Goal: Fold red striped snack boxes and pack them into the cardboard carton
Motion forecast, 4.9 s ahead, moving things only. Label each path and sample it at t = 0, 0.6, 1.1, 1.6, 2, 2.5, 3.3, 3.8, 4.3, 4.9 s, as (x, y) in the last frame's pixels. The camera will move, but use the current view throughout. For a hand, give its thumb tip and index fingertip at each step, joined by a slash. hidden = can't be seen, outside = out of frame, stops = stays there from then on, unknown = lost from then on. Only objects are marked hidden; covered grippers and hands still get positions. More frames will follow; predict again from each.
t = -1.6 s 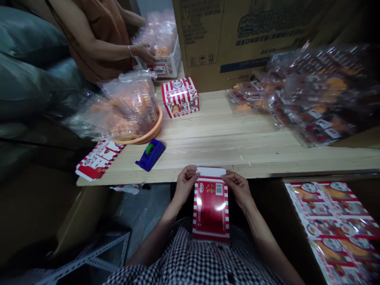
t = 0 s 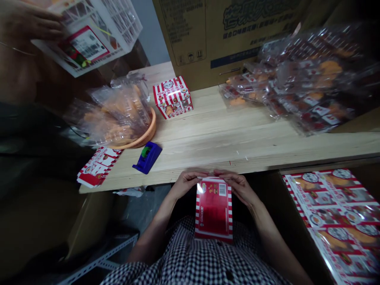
red striped snack box: (214, 209) (221, 205) (229, 203) (231, 205) (235, 205) (247, 204) (245, 207) (248, 208) stops
blue tape dispenser: (148, 158) (148, 158) (148, 158) (148, 158) (148, 158) (148, 158) (148, 158) (158, 152) (212, 144) (207, 142)
left hand: (202, 179)/(206, 177) (215, 172)/(218, 172) (223, 169)/(221, 173) (225, 172)/(221, 175) (232, 174)/(229, 177) (240, 181)/(239, 174) (217, 163)/(211, 150) (167, 158)/(156, 158) (209, 151)/(201, 151) (206, 151)/(202, 149)
right hand: (227, 180)/(222, 178) (232, 174)/(224, 172) (236, 170)/(228, 171) (237, 174)/(235, 176) (243, 175)/(237, 177) (254, 181)/(246, 179) (251, 184)/(245, 182) (257, 184)/(251, 181) (258, 182)/(255, 180) (260, 184)/(254, 179)

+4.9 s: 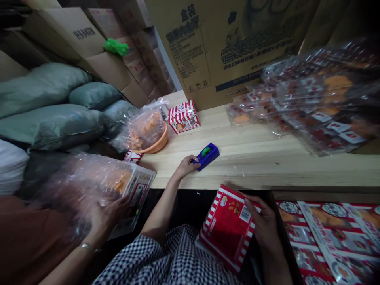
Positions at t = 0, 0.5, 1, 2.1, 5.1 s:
red striped snack box: (229, 227) (227, 216) (233, 196) (228, 204) hidden
left hand: (202, 164)/(200, 162) (194, 161)/(196, 163) (199, 166)/(201, 166) (157, 175)/(161, 172) (206, 168)/(195, 154)
right hand: (246, 201)/(244, 196) (246, 193)/(247, 189) (245, 192)/(245, 185) (239, 193)/(239, 188) unknown

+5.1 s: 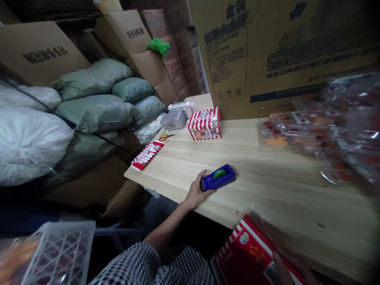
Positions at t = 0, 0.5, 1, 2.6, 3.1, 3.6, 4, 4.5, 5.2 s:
red striped snack box: hidden hidden (208, 230) hidden (187, 187) (188, 186) (173, 184) (189, 188) (191, 202)
blue tape dispenser: (218, 178) (166, 159) (161, 158) stops
clear plastic snack packet: hidden hidden hidden (359, 156) (291, 187) (270, 202) (192, 186) (147, 181) (161, 187)
left hand: (214, 193)/(206, 171) (167, 166)/(155, 160) (191, 230)/(202, 205) unknown

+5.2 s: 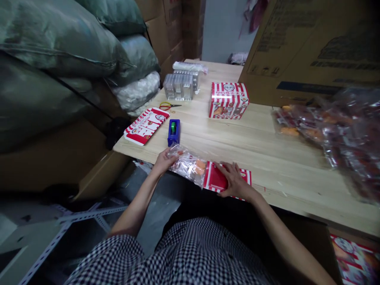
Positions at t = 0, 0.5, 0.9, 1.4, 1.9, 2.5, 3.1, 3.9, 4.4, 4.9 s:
red striped snack box: (226, 180) (227, 181) (228, 180) (228, 179) (227, 179) (225, 177) (226, 179) (236, 176) (267, 175) (267, 174)
clear plastic snack packet: (187, 165) (187, 166) (190, 169) (192, 169) (192, 170) (178, 167) (189, 174) (227, 172) (265, 170) (263, 173)
left hand: (181, 158)/(179, 150) (179, 159)/(175, 150) (182, 163)/(177, 155) (184, 162)/(179, 156) (187, 163)/(182, 158) (169, 168)/(162, 161) (185, 173)/(186, 167) (218, 169)/(224, 164) (257, 174)/(241, 140) (247, 165)/(252, 153)
right hand: (220, 194)/(215, 163) (219, 195)/(215, 167) (220, 194)/(215, 167) (219, 192)/(214, 167) (218, 192)/(212, 168) (218, 190)/(214, 166) (216, 192)/(212, 167) (219, 184)/(236, 158) (266, 182)/(290, 168) (289, 175)/(287, 176)

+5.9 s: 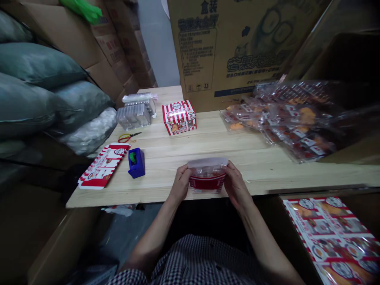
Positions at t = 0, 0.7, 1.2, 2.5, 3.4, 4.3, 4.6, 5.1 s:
red striped snack box: (207, 177) (208, 240) (208, 236) (210, 236) (211, 238) (211, 240) (212, 237) (212, 241)
blue tape dispenser: (137, 162) (137, 162) (137, 162) (137, 162) (137, 162) (137, 162) (138, 160) (183, 164)
left hand: (196, 170)/(200, 170) (196, 206)/(199, 197) (197, 203)/(201, 195) (200, 201)/(206, 200) (202, 208)/(209, 204) (183, 192)/(180, 180) (144, 168)/(132, 163) (175, 176)/(172, 170)
right hand: (222, 166)/(221, 165) (220, 205)/(217, 197) (220, 204)/(216, 197) (221, 205)/(215, 203) (219, 207)/(216, 204) (215, 211)/(210, 204) (218, 210)/(213, 204) (219, 214)/(214, 207)

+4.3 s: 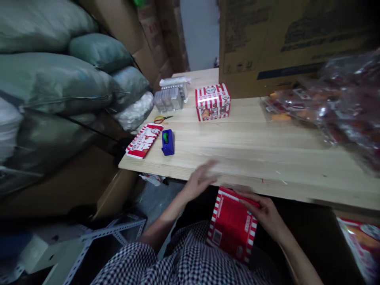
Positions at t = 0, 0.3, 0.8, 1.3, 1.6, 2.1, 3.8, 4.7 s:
red striped snack box: (233, 224) (234, 222) (235, 226) (237, 223) (240, 213) (257, 171) (299, 186) outside
blue tape dispenser: (168, 142) (170, 139) (210, 149) stops
left hand: (209, 174)/(208, 163) (175, 147)/(165, 141) (202, 159)/(199, 153) (201, 150)/(201, 153) (197, 155)/(197, 159) (196, 155)/(197, 155) (275, 202)/(304, 205) (281, 185)/(284, 169)
right hand: (242, 200)/(236, 193) (244, 200)/(239, 193) (246, 204)/(241, 196) (248, 203)/(242, 196) (254, 198)/(250, 190) (271, 178)/(266, 169) (364, 222)/(339, 191) unknown

